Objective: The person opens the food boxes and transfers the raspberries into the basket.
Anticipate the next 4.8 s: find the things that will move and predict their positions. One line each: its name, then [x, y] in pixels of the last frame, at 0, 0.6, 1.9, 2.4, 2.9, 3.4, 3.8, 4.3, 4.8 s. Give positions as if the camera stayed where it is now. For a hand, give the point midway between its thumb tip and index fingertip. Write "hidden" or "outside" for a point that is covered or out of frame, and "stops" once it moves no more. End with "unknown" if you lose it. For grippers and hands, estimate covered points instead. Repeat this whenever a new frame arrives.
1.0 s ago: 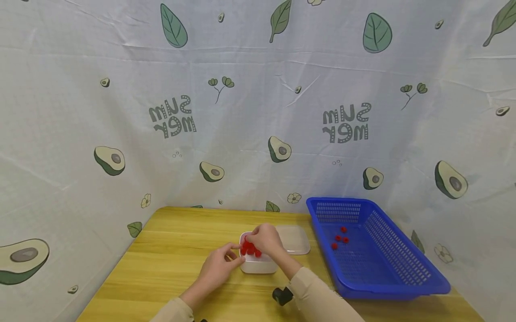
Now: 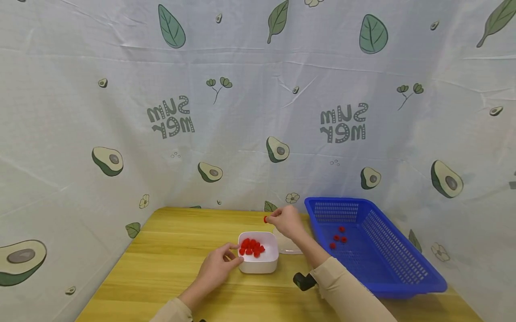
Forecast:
red raspberry: [266, 219] [291, 209] [338, 222] [344, 233] [338, 243] stops
right hand: [277, 223] [303, 212] [355, 225] [363, 232] [358, 232] [337, 224] [319, 217] [298, 223] [277, 229]

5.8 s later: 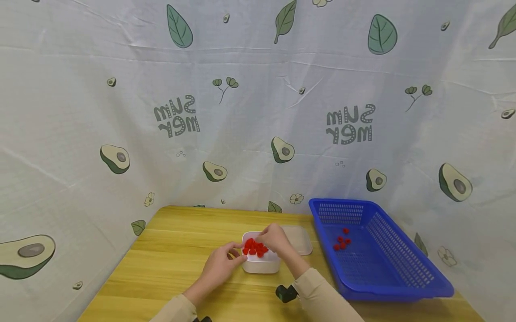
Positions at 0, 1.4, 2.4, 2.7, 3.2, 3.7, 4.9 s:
right hand: [266, 242] [264, 246] [269, 251] [270, 250] [271, 253] [271, 253] [266, 254]

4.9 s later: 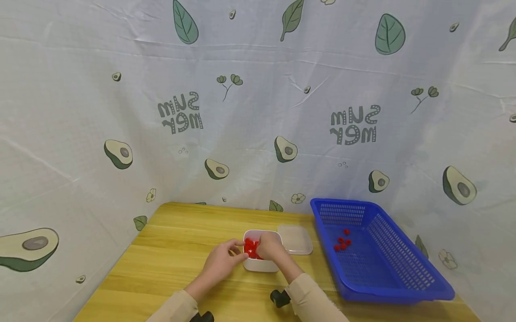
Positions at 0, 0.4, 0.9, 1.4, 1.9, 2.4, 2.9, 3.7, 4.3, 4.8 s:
red raspberry: hidden hidden hidden [258, 245] [269, 230] [287, 219] [310, 213] [336, 219] [346, 233] [352, 241]
right hand: [267, 252] [268, 253] [268, 253] [269, 247] [279, 235] [297, 223] [320, 215] [349, 222] [367, 237] [370, 242]

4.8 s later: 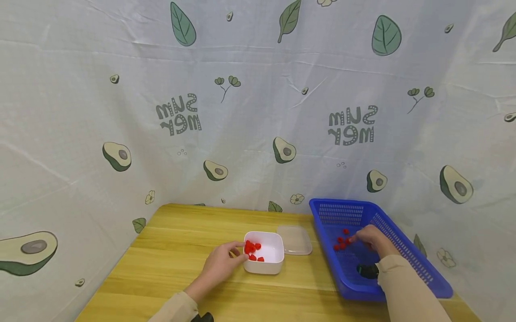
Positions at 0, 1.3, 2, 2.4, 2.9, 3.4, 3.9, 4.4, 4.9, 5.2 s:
red raspberry: [351, 241] [349, 251] stops
right hand: [369, 242] [320, 215] [295, 222] [283, 230] [273, 240] [267, 248] [264, 255] [262, 260] stops

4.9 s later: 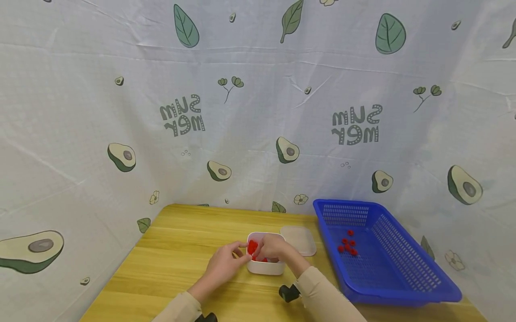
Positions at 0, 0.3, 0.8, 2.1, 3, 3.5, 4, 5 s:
red raspberry: [256, 259] [257, 259] [257, 258] [266, 233] [298, 214] [318, 212] [333, 216] [344, 232]
right hand: [264, 261] [264, 261] [265, 260] [276, 235] [308, 216] [328, 213] [344, 218] [357, 237]

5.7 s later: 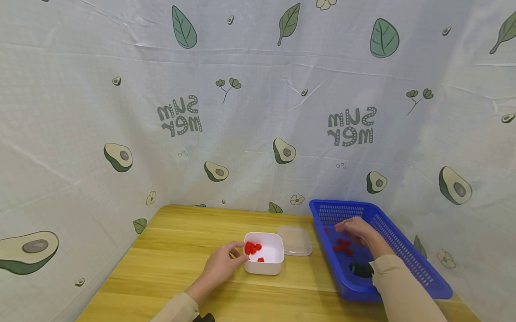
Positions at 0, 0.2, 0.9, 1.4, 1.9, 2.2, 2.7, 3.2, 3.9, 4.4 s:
right hand: [348, 232] [339, 226] [310, 215] [291, 224] [279, 235] [274, 240] [270, 247] [269, 257] [270, 261] [259, 258]

